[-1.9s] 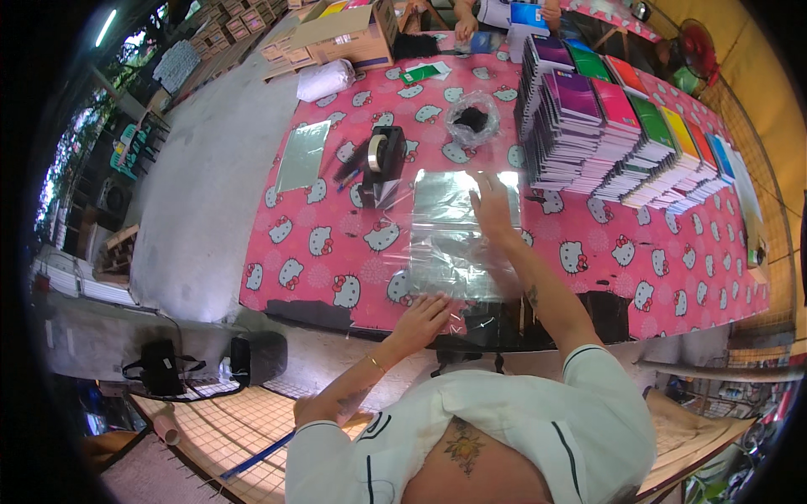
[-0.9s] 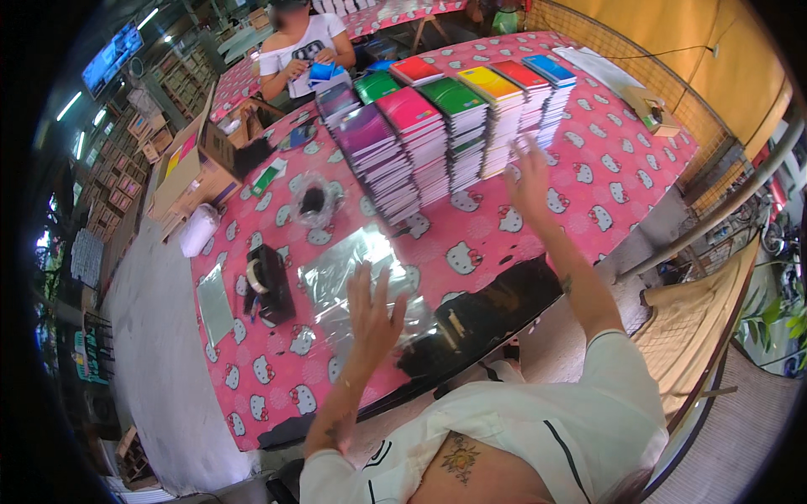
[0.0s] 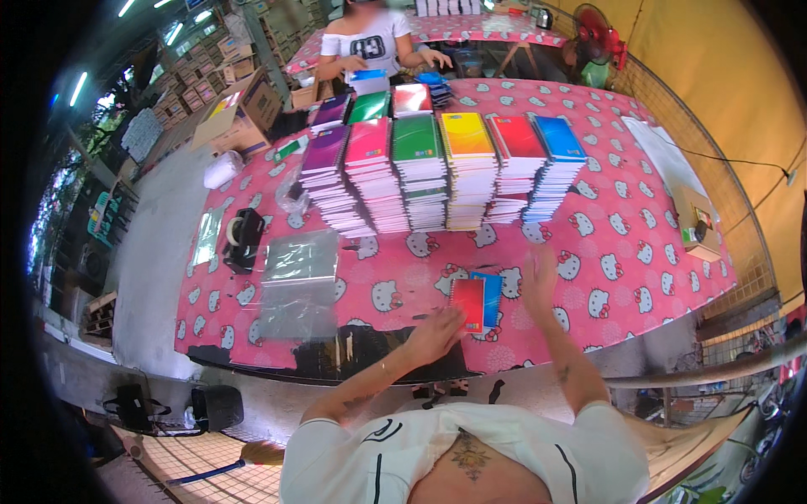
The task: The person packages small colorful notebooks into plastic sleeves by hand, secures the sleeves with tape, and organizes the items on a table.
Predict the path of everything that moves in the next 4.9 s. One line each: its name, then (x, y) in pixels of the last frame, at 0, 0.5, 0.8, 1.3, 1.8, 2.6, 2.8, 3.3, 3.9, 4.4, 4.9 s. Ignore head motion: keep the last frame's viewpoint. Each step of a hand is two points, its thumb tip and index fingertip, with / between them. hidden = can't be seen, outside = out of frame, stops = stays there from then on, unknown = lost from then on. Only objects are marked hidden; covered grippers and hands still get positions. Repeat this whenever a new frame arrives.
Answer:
bundle of small notebooks: hidden hidden hidden hidden hidden hidden hidden hidden (462, 319) (430, 325) (432, 328)
yellow notebook: (465, 134) (485, 304) (498, 308) hidden hidden hidden hidden hidden hidden hidden hidden
green notebook: (415, 137) (461, 252) (473, 300) hidden hidden hidden hidden hidden hidden hidden hidden
yellow notebook: hidden (478, 136) (478, 136) (488, 310) (493, 307) hidden hidden hidden hidden hidden hidden
pink notebook: (368, 140) (368, 140) (368, 140) (468, 280) (466, 303) hidden hidden hidden hidden hidden hidden
red notebook: (516, 136) (516, 136) (516, 136) (516, 136) (522, 148) (503, 306) (503, 306) (503, 306) hidden hidden hidden
yellow notebook: hidden hidden hidden (480, 137) (469, 141) (474, 308) (474, 308) (474, 308) hidden hidden hidden
blue notebook: (559, 137) (559, 137) (559, 137) (559, 137) (559, 137) (559, 137) (569, 140) (496, 305) hidden hidden hidden
purple notebook: (324, 149) (324, 149) (324, 149) (324, 149) (324, 149) (324, 149) (335, 142) (464, 307) hidden hidden hidden
left hand: (464, 315)/(472, 297) (444, 299)/(457, 281) (417, 217)/(413, 185) (444, 316)/(455, 304) (464, 171)/(474, 150) (434, 222)/(430, 203) (339, 171)/(337, 146) (468, 266)/(456, 265) (444, 338)/(444, 290) (431, 346)/(423, 301) (439, 356)/(434, 305)
right hand: (526, 261)/(528, 250) (493, 318)/(490, 304) (488, 195)/(490, 170) (512, 291)/(500, 280) (536, 198)/(531, 180) (562, 199)/(564, 170) (580, 167)/(576, 144) (513, 288)/(515, 276) (460, 339)/(477, 306) (417, 343)/(447, 307) (419, 348)/(440, 309)

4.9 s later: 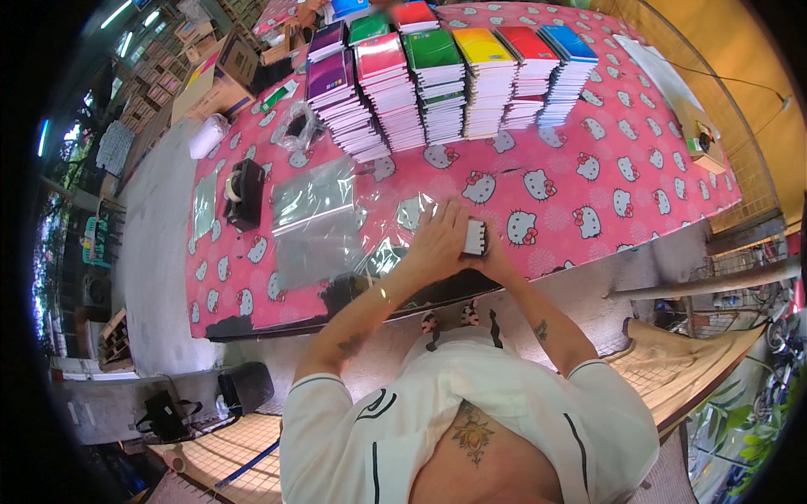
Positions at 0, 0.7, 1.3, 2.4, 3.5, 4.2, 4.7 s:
clear plastic sheet: (397, 229) (417, 214) (443, 228) (443, 228) (436, 214) (441, 195) (442, 205)
bundle of small notebooks: (467, 238) (408, 288) (440, 205) stops
left hand: (479, 267)/(465, 212) (411, 309)/(398, 273) (400, 215)/(408, 211) (421, 206)/(416, 215) (393, 216)/(395, 219) (427, 164)/(431, 152) (433, 211)/(433, 199)
right hand: (455, 263)/(469, 219) (429, 258)/(435, 231) (459, 190)/(458, 181) (465, 204)/(467, 199) (455, 225)/(455, 203) (434, 247)/(431, 220) (427, 249)/(426, 219)

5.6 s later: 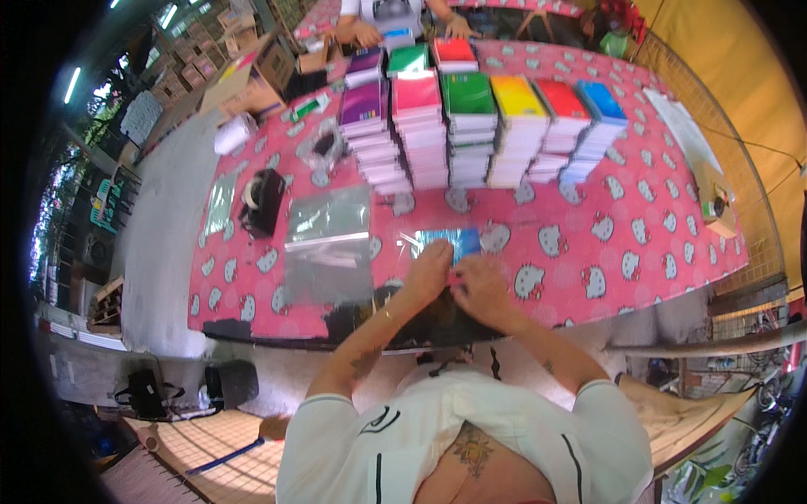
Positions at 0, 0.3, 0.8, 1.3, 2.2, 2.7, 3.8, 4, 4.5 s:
clear plastic sheet: (448, 246) (450, 244) (445, 241) (434, 240) (293, 274) (263, 277) (266, 273) (262, 274) (255, 278)
bundle of small notebooks: (448, 246) (450, 245) (447, 242) (436, 244) (293, 275) (263, 277) (266, 273) (263, 273) (257, 277)
left hand: (447, 259)/(452, 245) (454, 258)/(453, 250) (454, 270)/(448, 243) (289, 253)/(280, 244) (311, 295)/(304, 274) (259, 256)/(259, 250) (283, 278)/(274, 282) (286, 283)/(276, 283) (132, 307)/(124, 307)
right hand: (460, 283)/(465, 258) (455, 286)/(459, 257) (467, 266)/(461, 250) (458, 258)/(458, 246) (319, 289)/(315, 278) (285, 294)/(282, 284) (281, 293)/(282, 284) (276, 296)/(277, 279) (290, 290)/(298, 270)

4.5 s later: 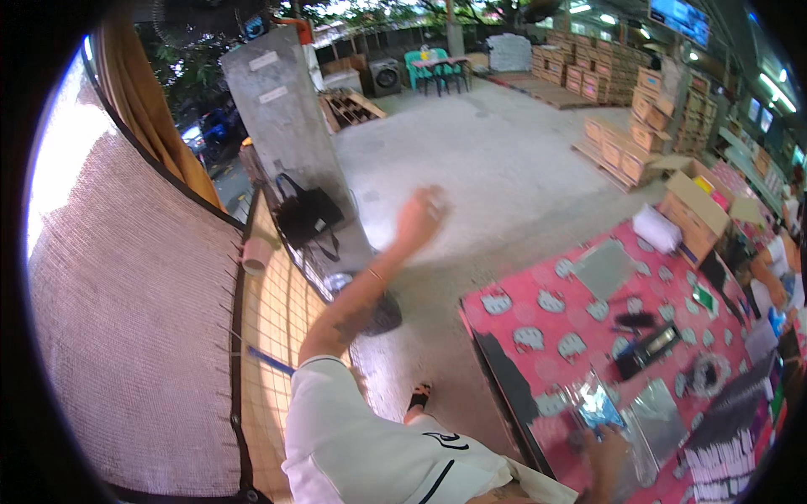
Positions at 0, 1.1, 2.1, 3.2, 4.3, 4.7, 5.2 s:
clear plastic sheet: (596, 407) (599, 415) (599, 415) (611, 439) (635, 443) (631, 442) (628, 445)
bundle of small notebooks: (599, 409) (599, 415) (599, 415) (611, 438) (626, 448) stops
left hand: (446, 210)/(438, 193) (229, 41)/(233, 42) (298, 86)/(308, 74) (591, 445)/(614, 418) (640, 352)/(639, 347) (626, 362)/(623, 364) (620, 435)/(631, 434)
right hand: (588, 437)/(605, 428) (456, 335)/(460, 312) (526, 330)/(540, 317) (591, 453)/(626, 432) (618, 433)/(621, 440) (623, 432)/(626, 435) (616, 440)/(624, 439)

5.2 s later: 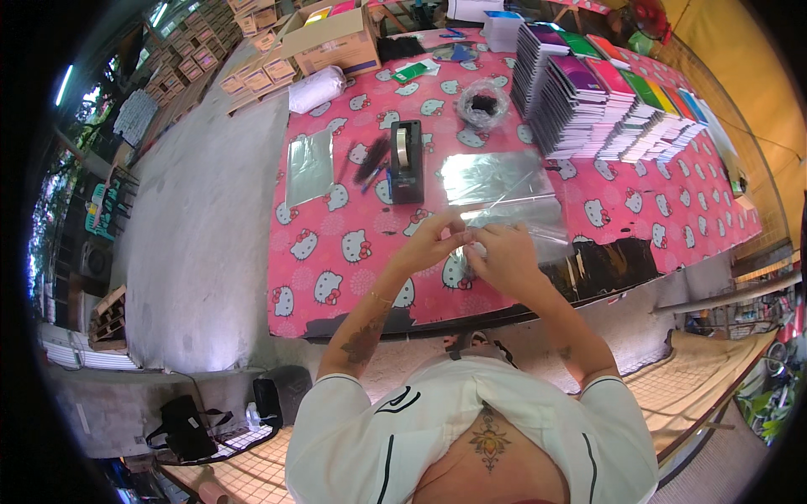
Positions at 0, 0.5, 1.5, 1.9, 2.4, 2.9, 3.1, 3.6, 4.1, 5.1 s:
clear plastic sheet: (479, 246) (490, 240) (490, 241) (492, 248) (495, 248) (491, 244) (491, 242) (498, 246) (503, 243) (513, 244)
bundle of small notebooks: (482, 252) (490, 245) (487, 244) (489, 251) (490, 252) (490, 248) (491, 246) (497, 250) (502, 247) (513, 249)
left hand: (467, 243)/(473, 229) (458, 240)/(468, 227) (472, 235)/(466, 208) (481, 251)/(479, 226) (483, 238)/(475, 228) (395, 176)/(391, 179) (400, 188)/(401, 190) (486, 240)/(480, 226) (503, 235)/(493, 206) (426, 190)/(425, 186)
right hand: (466, 253)/(474, 241) (496, 217)/(495, 193) (483, 214)/(476, 206) (499, 262)/(487, 222) (490, 250)/(492, 218) (493, 242)/(499, 219) (497, 240)/(501, 218) (495, 241)/(501, 216) (504, 235)/(509, 219) (534, 217)/(535, 198)

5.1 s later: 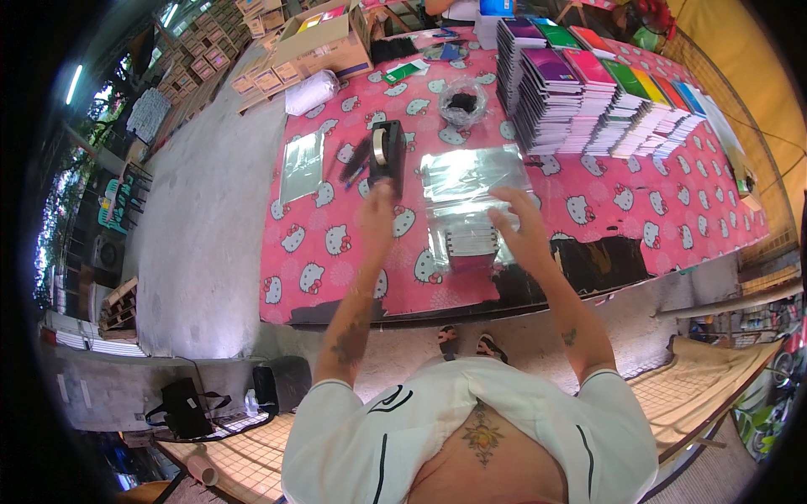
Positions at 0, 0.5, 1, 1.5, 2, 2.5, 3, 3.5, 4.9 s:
clear plastic sheet: (470, 239) (454, 243) (458, 248) (468, 252) (461, 237) (458, 241) (460, 239) (463, 263) (456, 243)
bundle of small notebooks: (470, 244) (457, 248) (458, 254) (467, 256) (461, 243) (459, 247) (460, 244) (463, 269) (455, 247)
left hand: (391, 187)/(393, 183) (369, 188)/(373, 191) (442, 240)/(450, 227) (464, 236)/(471, 232) (450, 220)/(434, 193) (450, 199)/(448, 189) (445, 234)/(451, 218) (458, 266)/(456, 247) (354, 194)/(352, 196)
right hand: (492, 212)/(493, 192) (448, 253)/(449, 242) (446, 258)/(450, 241) (479, 282)/(472, 250) (479, 217)/(476, 205) (461, 220)/(460, 216) (451, 214)/(451, 201) (476, 256)/(472, 250) (465, 235)/(469, 214)

